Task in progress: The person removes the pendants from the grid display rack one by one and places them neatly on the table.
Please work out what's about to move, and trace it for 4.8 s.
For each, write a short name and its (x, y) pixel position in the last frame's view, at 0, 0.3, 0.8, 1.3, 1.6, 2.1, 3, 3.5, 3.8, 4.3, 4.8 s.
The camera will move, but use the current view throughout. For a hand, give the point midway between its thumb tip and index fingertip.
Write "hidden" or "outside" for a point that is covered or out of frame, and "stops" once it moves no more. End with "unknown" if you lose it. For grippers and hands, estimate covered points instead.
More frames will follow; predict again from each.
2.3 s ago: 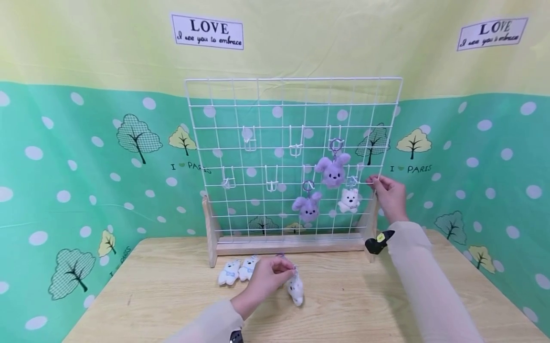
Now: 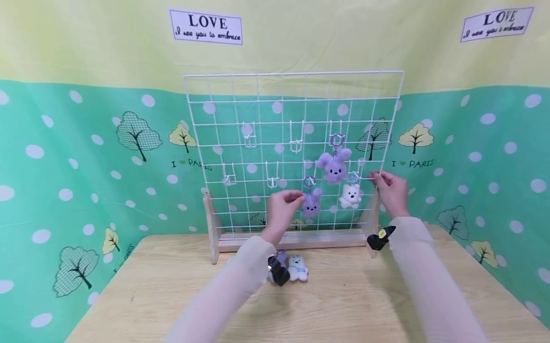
purple plush bunny pendant: (311, 204) (311, 204) (312, 205) (312, 205) (311, 205) (314, 209) (316, 237) (311, 270) (304, 295) (300, 326) (304, 314)
left hand: (301, 196) (302, 185) (305, 181) (304, 181) (305, 181) (308, 184) (310, 213) (303, 247) (297, 273) (293, 301) (296, 287)

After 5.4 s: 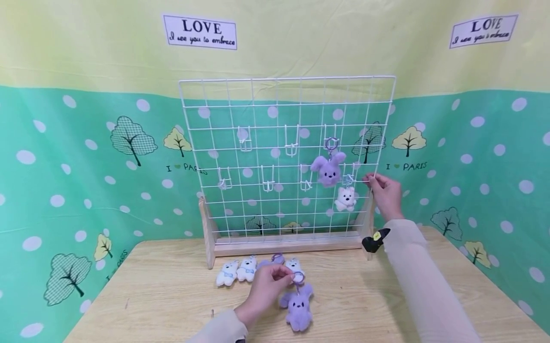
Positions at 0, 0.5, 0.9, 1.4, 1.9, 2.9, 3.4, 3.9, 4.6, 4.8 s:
purple plush bunny pendant: (328, 171) (328, 171) (328, 171) (328, 171) (328, 171) (331, 170) (337, 171) (331, 186) (301, 226) (296, 236)
left hand: (291, 280) (291, 280) (293, 270) (310, 203) (326, 150) (327, 142) (334, 141) (327, 154) (294, 196) (287, 209)

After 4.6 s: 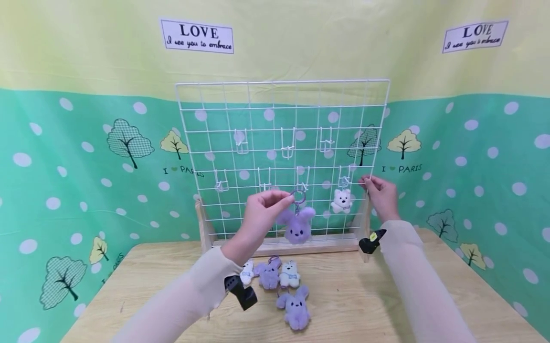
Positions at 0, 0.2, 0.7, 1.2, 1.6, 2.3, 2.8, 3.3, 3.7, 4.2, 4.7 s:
purple plush bunny pendant: (297, 228) (292, 238) (274, 273) (262, 305) (263, 327) (265, 317) (266, 316) (269, 322) stops
left hand: (290, 198) (283, 211) (266, 249) (253, 284) (254, 302) (257, 287) (258, 289) (263, 269) (284, 235) (318, 216) (339, 197)

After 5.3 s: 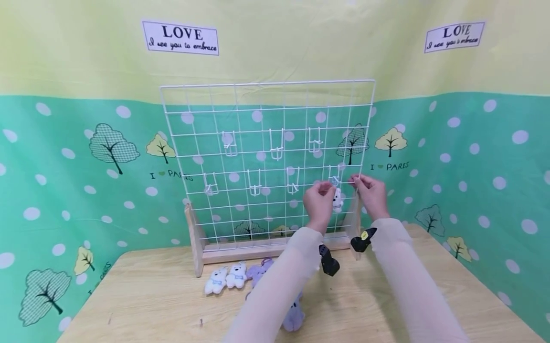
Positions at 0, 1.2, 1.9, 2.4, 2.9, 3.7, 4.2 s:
white plush bear pendant: (337, 199) (338, 200) (342, 203) (338, 215) (289, 243) (234, 300) (226, 319)
left hand: (332, 184) (334, 182) (338, 182) (332, 192) (284, 225) (221, 284) (219, 302)

